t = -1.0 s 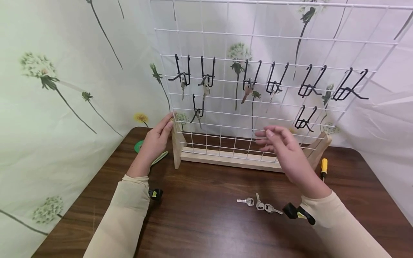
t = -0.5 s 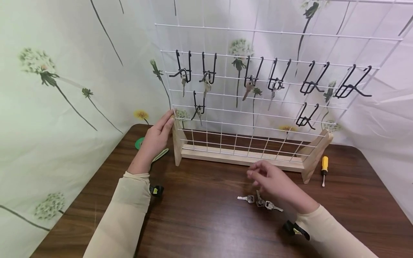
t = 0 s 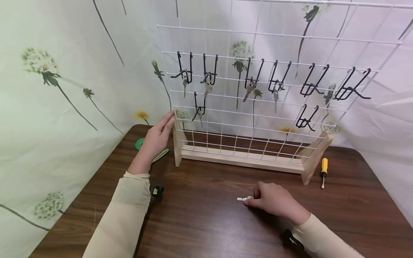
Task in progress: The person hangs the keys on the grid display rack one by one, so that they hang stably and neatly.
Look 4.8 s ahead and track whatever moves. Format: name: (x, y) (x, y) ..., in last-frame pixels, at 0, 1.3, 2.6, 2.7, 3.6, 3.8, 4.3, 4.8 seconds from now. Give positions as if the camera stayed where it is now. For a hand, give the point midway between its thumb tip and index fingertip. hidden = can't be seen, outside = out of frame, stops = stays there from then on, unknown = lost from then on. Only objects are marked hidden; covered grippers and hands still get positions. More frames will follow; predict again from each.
silver key: (245, 199) (243, 196) (239, 192) (237, 192) (232, 188) (233, 182) (262, 147) (309, 111)
right hand: (242, 201) (237, 194) (230, 194) (230, 194) (222, 187) (221, 176) (253, 141) (307, 103)

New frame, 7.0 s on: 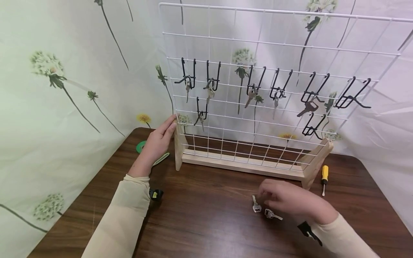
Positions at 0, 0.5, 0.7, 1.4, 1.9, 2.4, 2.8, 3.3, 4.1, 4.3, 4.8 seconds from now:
silver key: (256, 205) (258, 205) (257, 204) (256, 203) (256, 201) (255, 200) (253, 200) (258, 197) (266, 188) (279, 182) (318, 150)
right hand: (253, 200) (248, 207) (247, 208) (246, 204) (247, 203) (247, 205) (241, 206) (241, 203) (252, 186) (265, 179) (307, 148)

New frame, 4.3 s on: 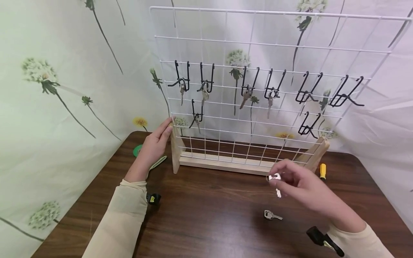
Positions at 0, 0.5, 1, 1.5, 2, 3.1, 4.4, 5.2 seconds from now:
silver key: (276, 183) (314, 149) (319, 146) (311, 141) (306, 142) (304, 138) stops
silver key: (271, 215) (271, 215) (271, 215) (271, 215) (271, 215) (271, 215) (268, 214) (264, 207)
right hand: (262, 179) (303, 147) (313, 141) (306, 136) (303, 138) (279, 162) (260, 215) (256, 209)

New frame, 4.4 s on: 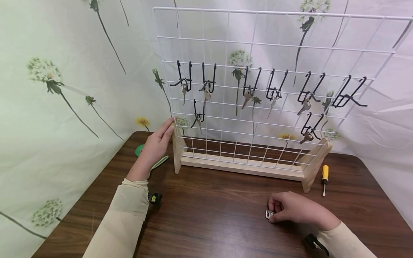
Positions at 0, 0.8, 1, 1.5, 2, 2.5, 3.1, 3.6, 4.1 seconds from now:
silver key: (270, 214) (266, 207) (266, 201) (270, 198) (276, 181) (301, 158) (329, 144) (361, 126) (356, 119)
right hand: (261, 216) (257, 210) (254, 204) (252, 199) (260, 178) (291, 156) (321, 138) (355, 118) (349, 112)

